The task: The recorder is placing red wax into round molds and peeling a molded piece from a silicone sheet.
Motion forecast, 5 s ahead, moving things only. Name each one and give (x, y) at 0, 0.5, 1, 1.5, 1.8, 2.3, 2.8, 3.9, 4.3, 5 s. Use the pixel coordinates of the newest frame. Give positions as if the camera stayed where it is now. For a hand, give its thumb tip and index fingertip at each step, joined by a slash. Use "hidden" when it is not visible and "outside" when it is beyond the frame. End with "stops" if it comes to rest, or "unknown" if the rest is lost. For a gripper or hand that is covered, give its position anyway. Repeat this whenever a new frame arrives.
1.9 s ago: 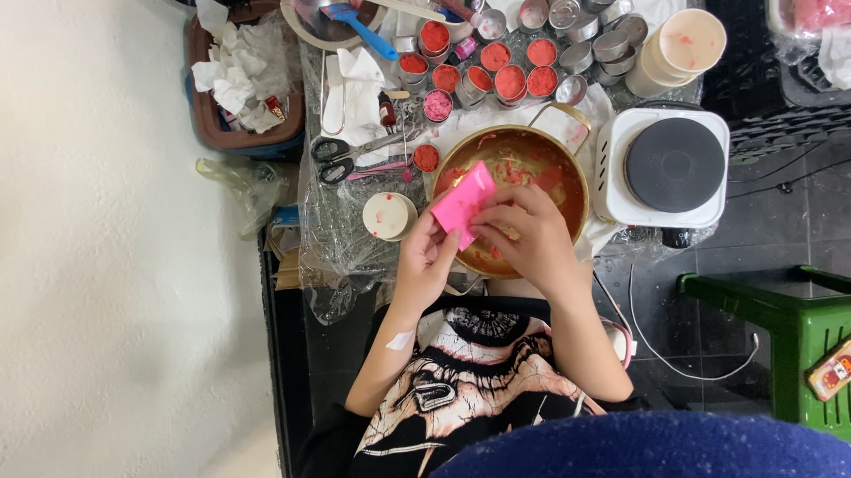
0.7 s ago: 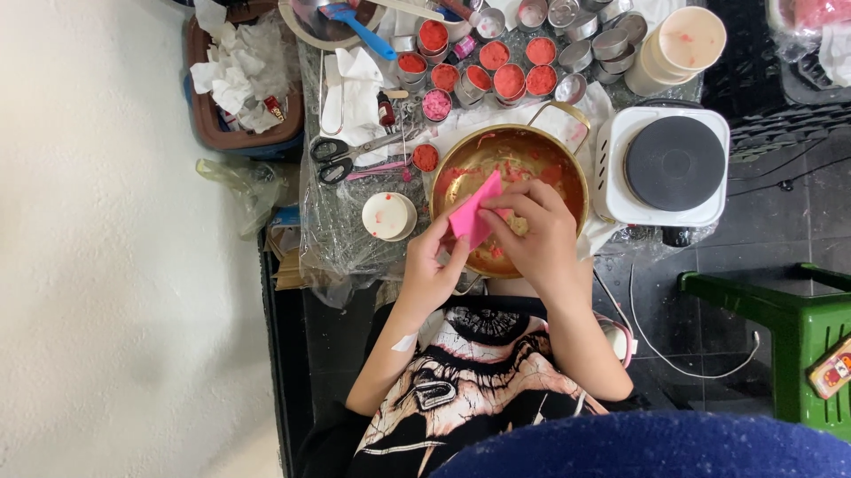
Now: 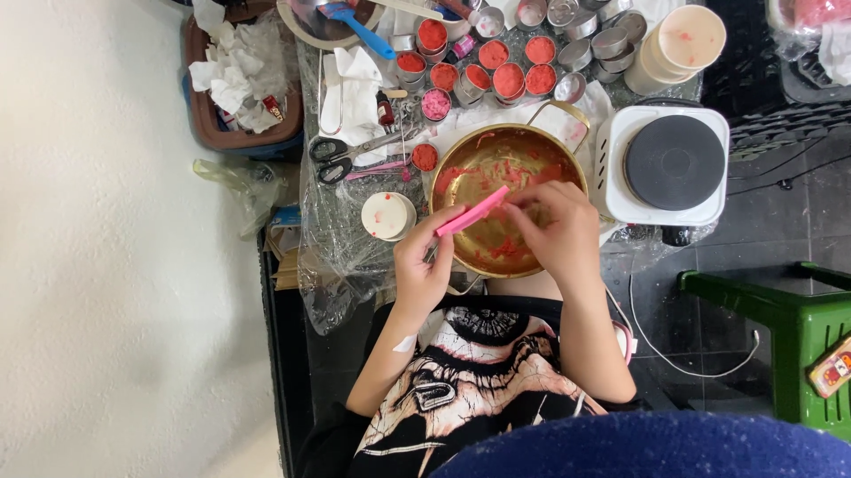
pink silicone mold with red wax: (472, 211) (465, 229) (460, 231) (450, 224) (454, 224) (467, 233) (478, 227) (463, 225) (464, 224) (456, 224)
left hand: (449, 230)/(456, 207) (464, 239)/(461, 219) (459, 237)/(456, 219) (448, 231)/(441, 213) (456, 232)/(452, 217) (462, 236)/(462, 222) (464, 233)/(471, 220) (459, 232)/(447, 223) (456, 231)/(447, 219) (443, 226)/(431, 208)
right hand: (511, 210)/(520, 199) (508, 219)/(511, 207) (504, 228)/(509, 218) (532, 208)/(534, 200) (518, 213)/(517, 193) (512, 234)/(509, 222) (547, 218)/(547, 215) (521, 204)/(506, 186) (518, 196)/(511, 184) (503, 217)/(503, 210)

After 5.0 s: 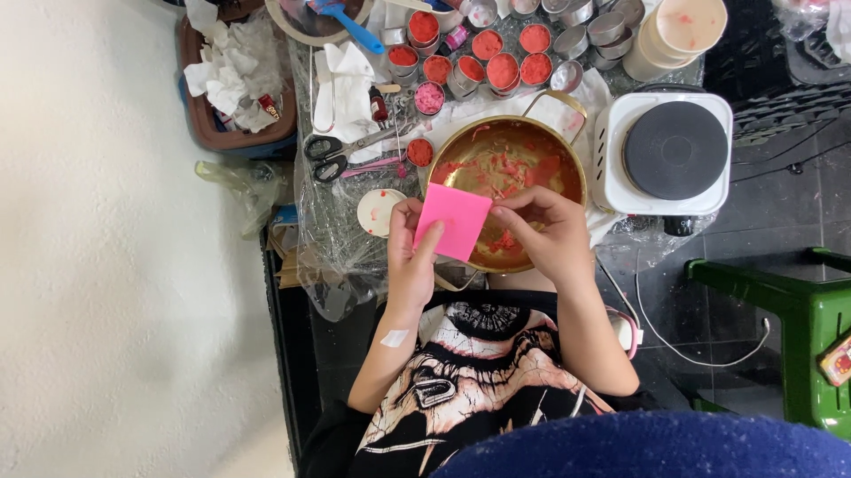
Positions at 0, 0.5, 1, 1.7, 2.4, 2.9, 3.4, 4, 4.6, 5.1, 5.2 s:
pink silicone mold with red wax: (452, 222) (432, 212) (451, 210) (468, 197) (440, 217) (456, 196) (458, 205) stops
left hand: (439, 224)/(427, 206) (418, 214)/(409, 197) (438, 225)/(428, 210) (465, 232)/(454, 215) (429, 218)/(426, 196) (450, 206)/(458, 179) (450, 211)/(452, 181) (454, 212)/(447, 180) (448, 210)/(447, 183) (466, 218)/(445, 192) (466, 218)/(444, 191)
right hand: (500, 214)/(500, 207) (516, 230)/(514, 220) (461, 230)/(460, 201) (468, 207)/(477, 199) (507, 210)/(505, 196) (485, 226)/(490, 211) (515, 210)/(512, 196) (516, 195)/(507, 180) (505, 203)/(515, 195) (502, 224)/(503, 224) (505, 223)/(502, 218)

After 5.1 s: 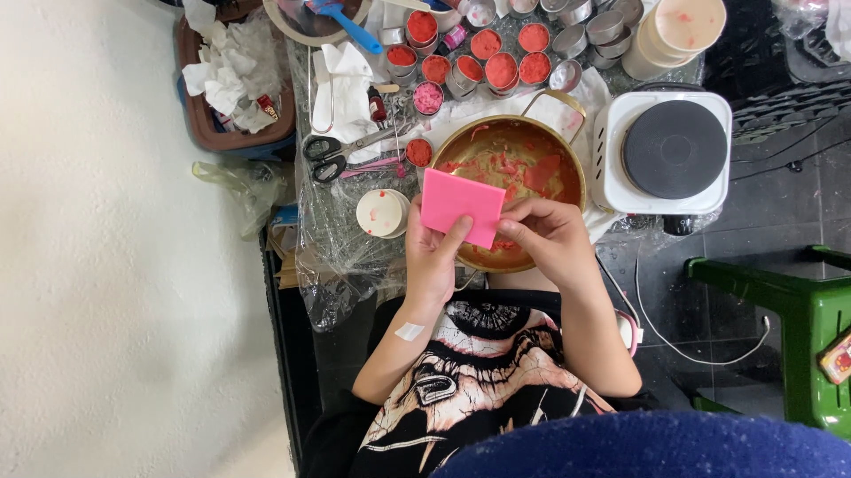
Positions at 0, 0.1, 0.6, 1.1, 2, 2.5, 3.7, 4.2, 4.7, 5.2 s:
left hand: (466, 220)/(445, 193) (466, 219)/(445, 193) (464, 218)/(440, 189) (464, 219)/(437, 192) (466, 220)/(445, 192) (447, 213)/(430, 193) (445, 213)/(438, 172) (431, 222)/(434, 188) (408, 212)/(429, 194) (453, 222)/(441, 189)
right hand: (503, 226)/(504, 225) (505, 225)/(502, 219) (505, 228)/(506, 214) (506, 219)/(505, 216) (512, 202)/(519, 195) (517, 227)/(518, 217) (513, 212)/(511, 197) (505, 223)/(504, 210) (527, 200)/(527, 177) (514, 214)/(501, 204)

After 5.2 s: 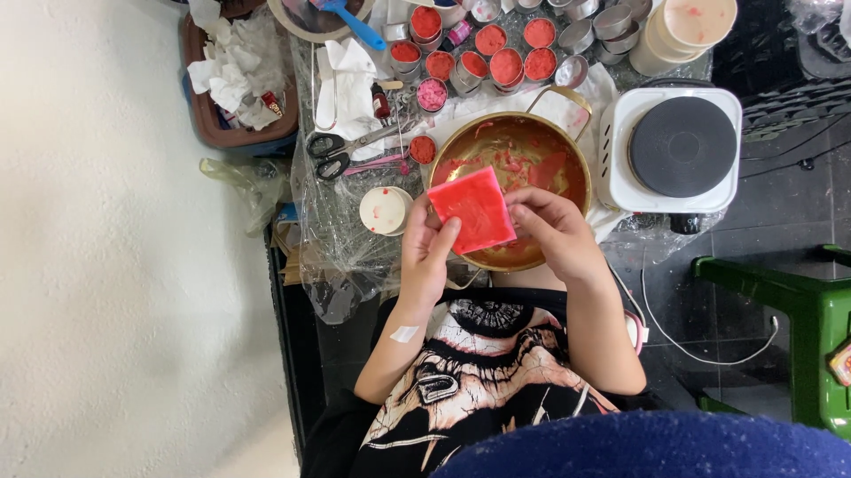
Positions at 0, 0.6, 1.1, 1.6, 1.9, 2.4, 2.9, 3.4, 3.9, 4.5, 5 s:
pink silicone mold with red wax: (472, 211) (483, 220) (490, 231) (487, 238) (489, 237) (486, 231) (487, 206) (481, 209) (483, 202) (475, 208) (475, 210)
left hand: (455, 221)/(443, 188) (470, 232)/(462, 204) (457, 227)/(467, 214) (445, 225)/(456, 225) (448, 219)/(459, 221) (454, 212)/(447, 190) (493, 231)/(476, 188) (481, 227)/(476, 188) (469, 216)/(473, 189) (457, 214)/(466, 193) (458, 218)/(462, 195)
right hand: (516, 214)/(504, 203) (511, 202)/(512, 182) (513, 208)/(507, 183) (526, 212)/(517, 214) (524, 214)/(504, 208) (524, 210)/(506, 210) (504, 209)/(492, 204) (491, 219)/(494, 204) (484, 220)/(483, 208) (478, 228)/(480, 212) (485, 228)/(485, 219)

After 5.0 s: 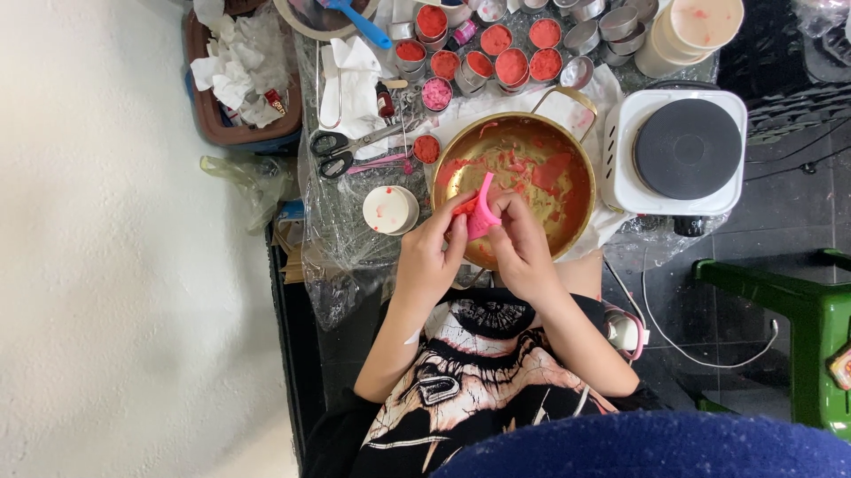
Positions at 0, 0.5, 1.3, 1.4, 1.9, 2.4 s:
left hand: (464, 217)/(467, 193) (483, 223)/(473, 181) (480, 219)/(482, 192) (480, 218)/(482, 193) (468, 213)/(474, 193) (475, 213)/(467, 178)
right hand: (491, 227)/(491, 218) (493, 215)/(491, 210) (501, 210)/(493, 201) (505, 211)/(495, 201) (504, 208)/(495, 201) (488, 213)/(486, 207)

